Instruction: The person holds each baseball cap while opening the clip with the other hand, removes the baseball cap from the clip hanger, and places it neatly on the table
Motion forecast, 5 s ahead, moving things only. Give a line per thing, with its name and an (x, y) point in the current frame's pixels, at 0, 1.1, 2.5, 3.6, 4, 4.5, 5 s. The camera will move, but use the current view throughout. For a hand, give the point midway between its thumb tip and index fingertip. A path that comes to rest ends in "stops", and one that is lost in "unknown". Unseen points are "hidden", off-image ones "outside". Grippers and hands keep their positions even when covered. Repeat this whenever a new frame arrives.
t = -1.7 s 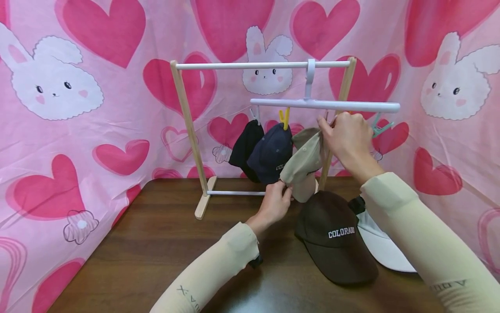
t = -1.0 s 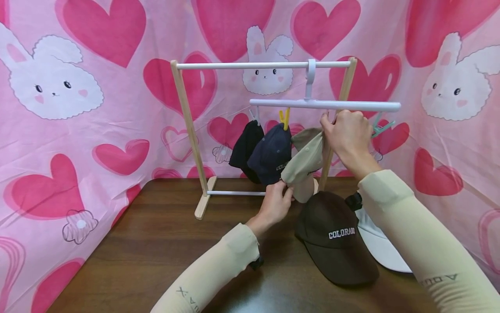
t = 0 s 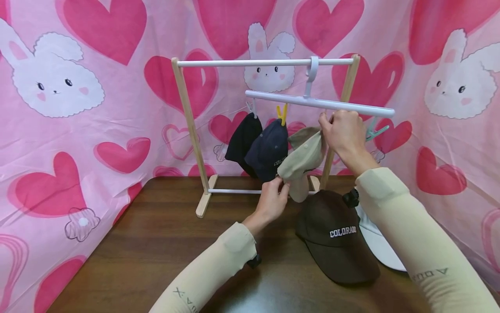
beige baseball cap: (301, 160) (297, 162) (285, 181) (264, 212) (265, 234) stops
left hand: (292, 182) (286, 184) (270, 199) (241, 214) (236, 235) (235, 228) (249, 185)

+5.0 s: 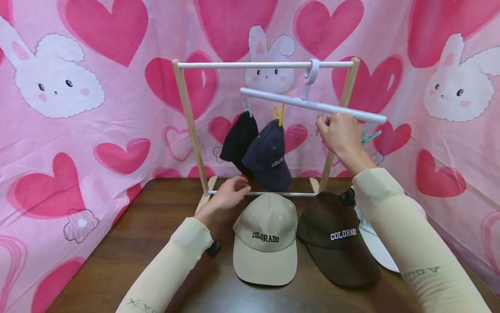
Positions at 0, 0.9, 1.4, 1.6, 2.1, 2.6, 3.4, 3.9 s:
left hand: (249, 186) (266, 178) (258, 185) (257, 184) (257, 184) (260, 184) stops
right hand: (322, 123) (322, 124) (327, 120) (325, 118) (330, 113) (323, 123) (296, 123) (283, 126)

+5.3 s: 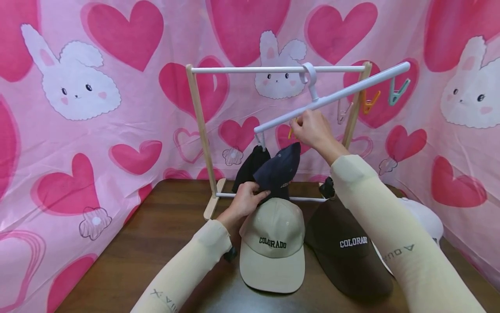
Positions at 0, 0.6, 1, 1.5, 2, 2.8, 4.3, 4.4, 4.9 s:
navy baseball cap: (278, 170) (291, 173) (292, 173) (302, 174) (306, 178) (294, 183) stops
left hand: (266, 196) (275, 195) (277, 191) (284, 193) (284, 190) (266, 203) (243, 195) stops
right hand: (294, 126) (293, 128) (294, 129) (295, 129) (295, 129) (293, 129) (282, 135) (274, 135) (256, 132)

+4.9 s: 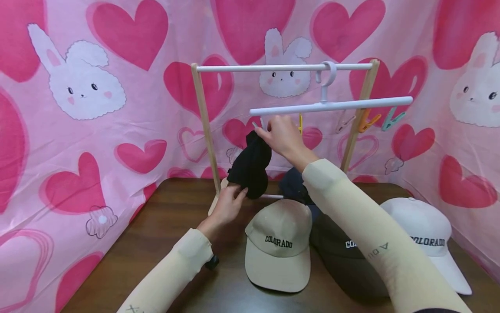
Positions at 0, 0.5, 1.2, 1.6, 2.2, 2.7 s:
black baseball cap: (251, 166) (251, 168) (250, 173) (250, 180) (254, 184) (254, 186)
left hand: (247, 193) (248, 194) (239, 197) (238, 200) (238, 200) (234, 200)
right hand: (261, 131) (260, 128) (265, 133) (266, 131) (265, 129) (286, 142)

